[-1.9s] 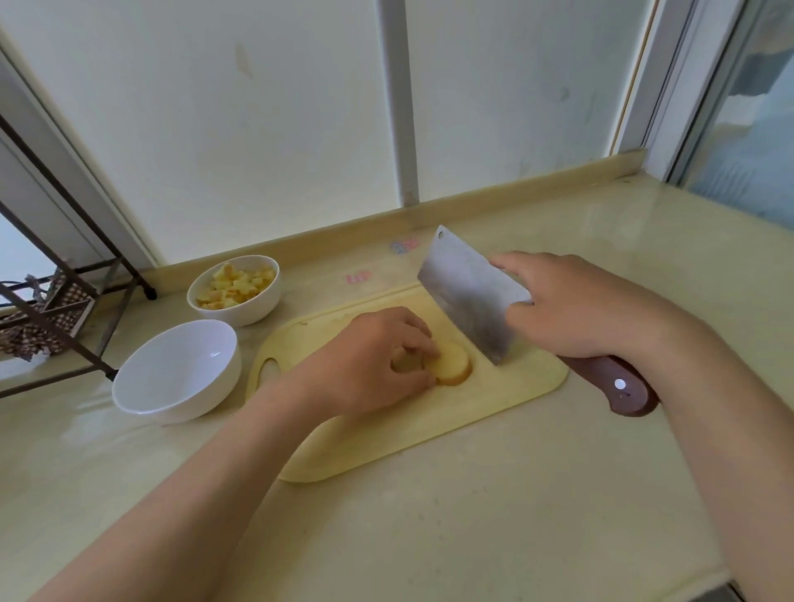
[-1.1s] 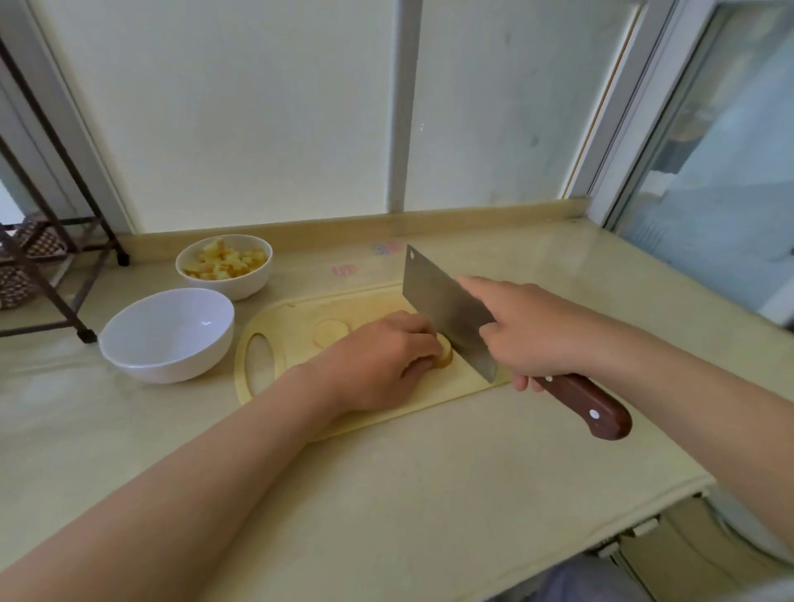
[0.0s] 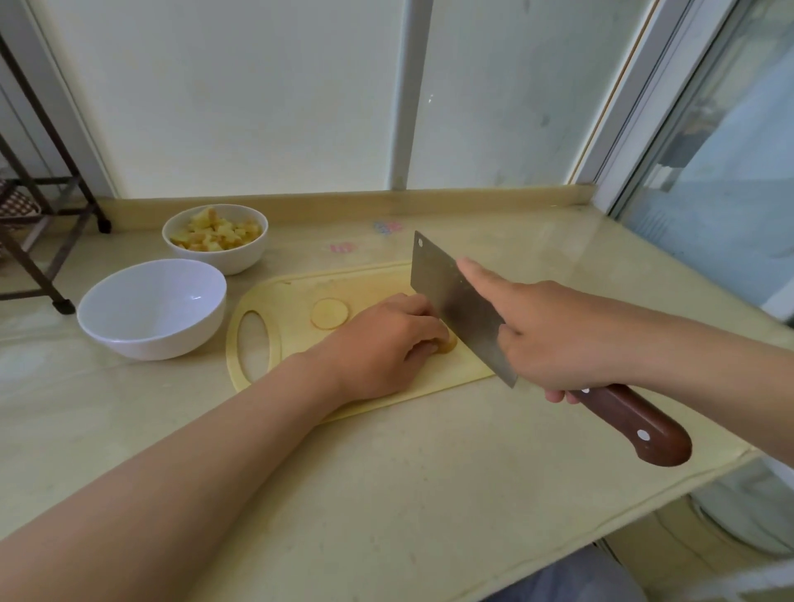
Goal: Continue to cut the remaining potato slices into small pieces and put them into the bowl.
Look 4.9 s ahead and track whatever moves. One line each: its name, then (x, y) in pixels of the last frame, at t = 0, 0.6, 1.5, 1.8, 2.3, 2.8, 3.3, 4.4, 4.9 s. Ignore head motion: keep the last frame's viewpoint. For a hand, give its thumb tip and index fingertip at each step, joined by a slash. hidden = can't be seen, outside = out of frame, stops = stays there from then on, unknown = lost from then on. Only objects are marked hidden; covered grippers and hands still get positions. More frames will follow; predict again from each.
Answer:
cleaver with wooden handle: (484, 320) (468, 298) (447, 303) (449, 295) (463, 306) (438, 290) (457, 300) (450, 303) (425, 294)
thick potato slice: (447, 340) (442, 336) (438, 343) (437, 340) (436, 342) (434, 342) (431, 341) (425, 342) (420, 345)
left hand: (432, 344)/(446, 340) (425, 342)/(434, 347) (425, 343)/(432, 350) (423, 342)/(423, 353) (421, 342)/(417, 353) (413, 342)/(414, 352) (417, 337)/(411, 351) (408, 334)/(404, 348) (406, 339)/(413, 346)
right hand: (503, 327)/(455, 248) (493, 302)/(454, 230) (468, 309)/(435, 234) (475, 297)/(437, 227) (486, 307)/(449, 235) (462, 301)/(429, 226) (488, 303)/(448, 229) (480, 312)/(441, 233) (453, 312)/(424, 233)

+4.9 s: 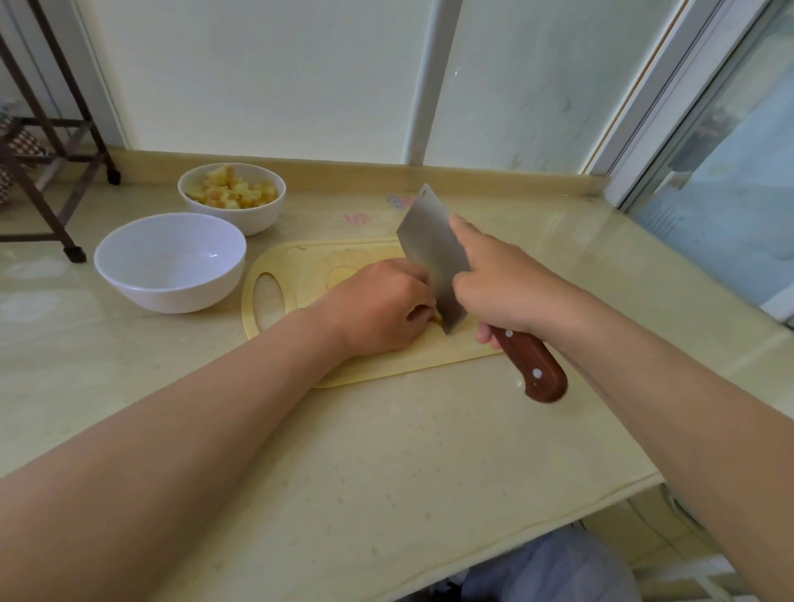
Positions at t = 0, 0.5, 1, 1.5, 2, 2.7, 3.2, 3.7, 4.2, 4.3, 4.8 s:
cleaver with wooden handle: (445, 267) (504, 250) (506, 280) (478, 264) (520, 283) (547, 317) (522, 306) (494, 304) (473, 281) (479, 282) (480, 284)
thick potato slice: (435, 319) (438, 310) (440, 307) (440, 307) (441, 303) (448, 303) (435, 314) (437, 318) (437, 307) (432, 307) (441, 308)
left hand: (423, 311)/(427, 319) (417, 299)/(415, 307) (423, 305)/(436, 280) (410, 221)/(452, 242) (444, 272)/(452, 260) (455, 318)/(451, 287) (429, 299)/(435, 276) (425, 321)/(429, 304) (437, 311)/(432, 305) (428, 315)/(426, 303) (426, 312)/(414, 319)
right hand: (474, 286)/(448, 206) (528, 256)/(504, 191) (525, 295)/(504, 249) (495, 282)/(478, 232) (541, 297)/(527, 242) (580, 323)/(545, 250) (556, 314)/(508, 244) (520, 318)/(497, 236) (506, 289)/(475, 214) (515, 292)/(484, 216) (512, 289)/(483, 213)

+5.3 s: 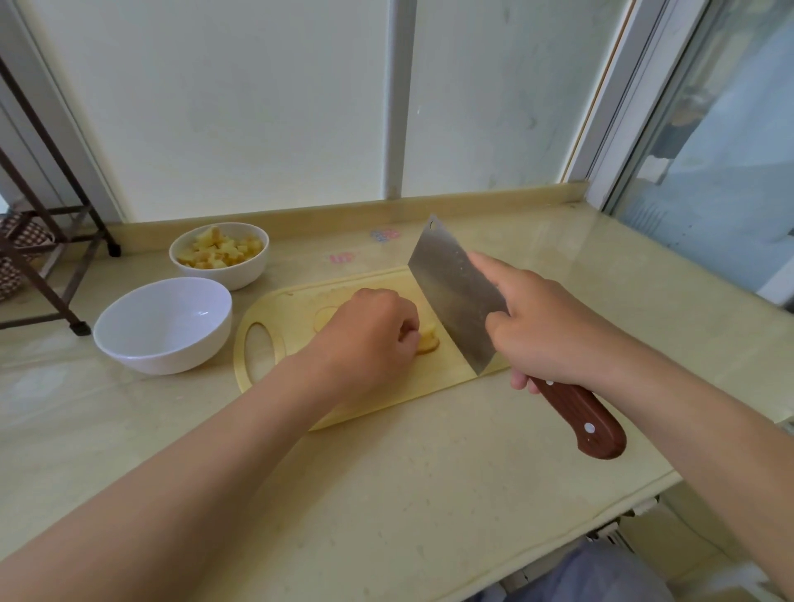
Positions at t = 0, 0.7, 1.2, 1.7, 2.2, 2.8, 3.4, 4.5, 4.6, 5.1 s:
cleaver with wooden handle: (473, 308) (468, 339) (438, 299) (446, 322) (426, 328) (456, 327) (494, 326) (461, 341) (458, 343) (476, 332)
thick potato slice: (426, 336) (421, 341) (415, 334) (409, 341) (405, 343) (408, 340) (180, 332) stops
left hand: (411, 330)/(411, 340) (413, 336)/(403, 346) (407, 353)/(400, 341) (407, 350)/(401, 344) (404, 348)/(396, 345) (394, 342)/(392, 343) (407, 324)/(404, 275) (438, 311)/(422, 305) (432, 314)/(419, 314) (452, 307)/(452, 332)
right hand: (499, 310)/(465, 238) (485, 343)/(441, 269) (470, 307)/(427, 233) (471, 326)/(428, 252) (449, 340)/(410, 260) (492, 321)/(431, 255) (518, 345)/(498, 294) (477, 341)/(450, 325) (476, 341)/(448, 327) (484, 345)/(450, 324)

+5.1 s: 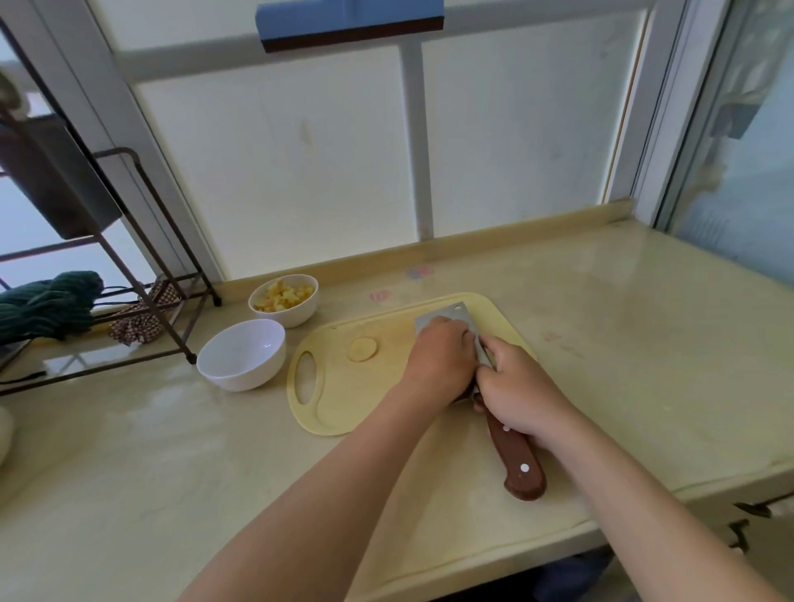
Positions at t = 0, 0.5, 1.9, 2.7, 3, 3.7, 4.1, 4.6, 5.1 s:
cleaver with wooden handle: (479, 355) (466, 348) (339, 301) (488, 307) (490, 309) (487, 317) (469, 327) (445, 330) (445, 338)
thin round potato slice: (362, 349) (362, 349) (362, 349) (370, 348) (386, 352) (415, 357) (425, 359) stops
left hand: (460, 333)/(460, 356) (455, 303)/(455, 322) (261, 291)/(286, 297) (365, 357)/(367, 335) (386, 347)/(380, 327) (391, 338)/(394, 338) (417, 366)/(424, 364) (422, 364)/(427, 371) (421, 365)/(425, 371)
right hand: (485, 366)/(456, 348) (474, 342)/(442, 320) (362, 305)/(353, 278) (506, 318)/(495, 299) (511, 320)/(503, 298) (508, 327)/(500, 300) (490, 319)/(463, 286) (472, 335)/(418, 286) (464, 337)/(414, 290)

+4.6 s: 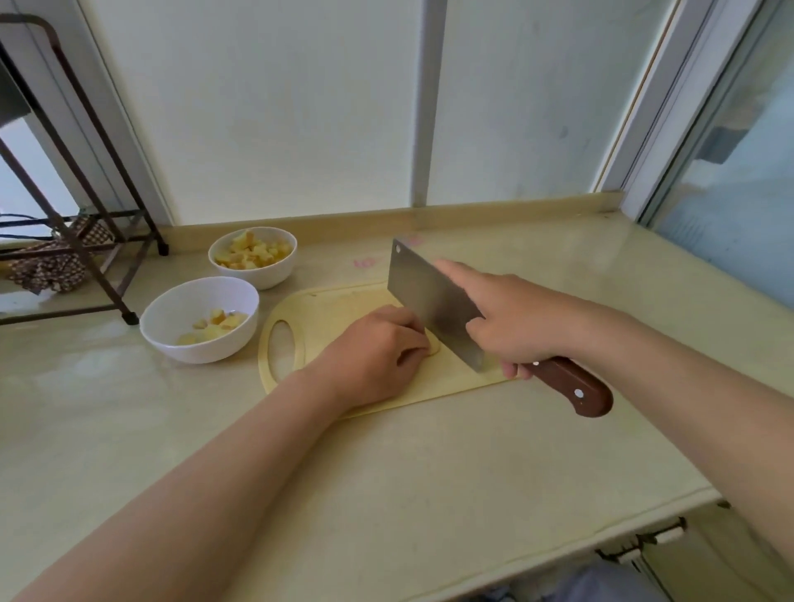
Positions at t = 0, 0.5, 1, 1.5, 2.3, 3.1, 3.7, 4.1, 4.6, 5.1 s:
cleaver with wooden handle: (454, 310) (457, 320) (430, 305) (452, 318) (423, 304) (435, 331) (428, 314) (424, 326) (406, 298) (485, 312)
thin round potato slice: (431, 345) (431, 345) (429, 347) (426, 346) (422, 348) (414, 351) (414, 350) (413, 350) (413, 350) (421, 343)
left hand: (422, 346)/(425, 353) (421, 347)/(424, 353) (418, 350)/(420, 355) (413, 346)/(409, 354) (406, 347)/(401, 356) (398, 346)/(404, 354) (397, 347)/(401, 354) (397, 345)/(402, 352) (397, 350)/(399, 355) (397, 338)/(405, 333)
right hand: (486, 319)/(427, 257) (479, 321)/(425, 261) (457, 311)/(406, 245) (478, 321)/(431, 251) (451, 310)/(407, 239) (455, 339)/(405, 269) (454, 321)/(410, 248) (451, 330)/(404, 261) (437, 304)/(394, 236) (511, 319)/(475, 253)

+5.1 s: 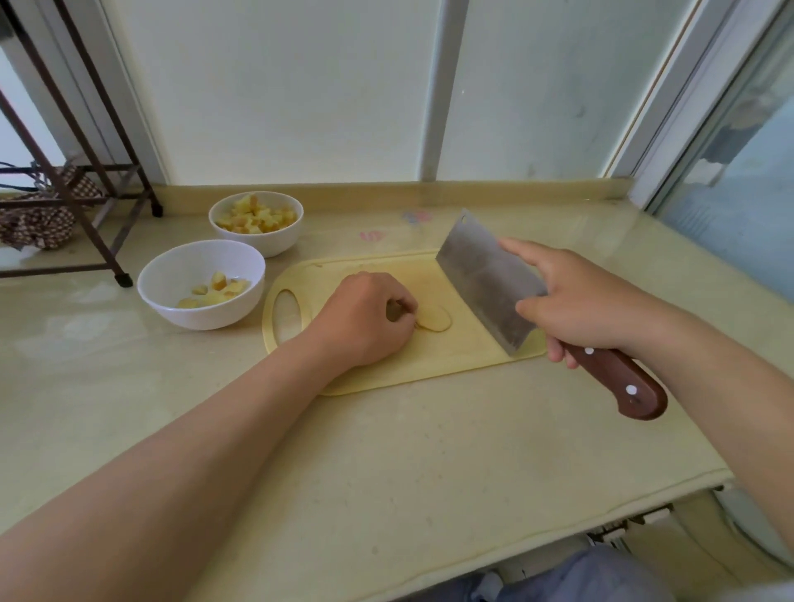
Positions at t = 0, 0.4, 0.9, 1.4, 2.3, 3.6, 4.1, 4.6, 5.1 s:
cleaver with wooden handle: (502, 289) (483, 294) (464, 285) (480, 291) (490, 309) (455, 305) (474, 266) (512, 328) (466, 347)
left hand: (409, 313)/(417, 308) (417, 317)/(427, 309) (440, 329)/(430, 326) (439, 328)/(433, 325) (430, 326)/(430, 333) (397, 307)/(405, 306) (400, 314)/(405, 311) (426, 328)/(425, 313) (422, 325)/(417, 324)
right hand: (530, 298)/(495, 227) (509, 300)/(471, 231) (491, 286)/(436, 227) (503, 296)/(465, 228) (518, 318)/(477, 236) (478, 319)/(448, 233) (502, 280)/(482, 212) (534, 337)/(519, 319) (483, 339)/(481, 333)

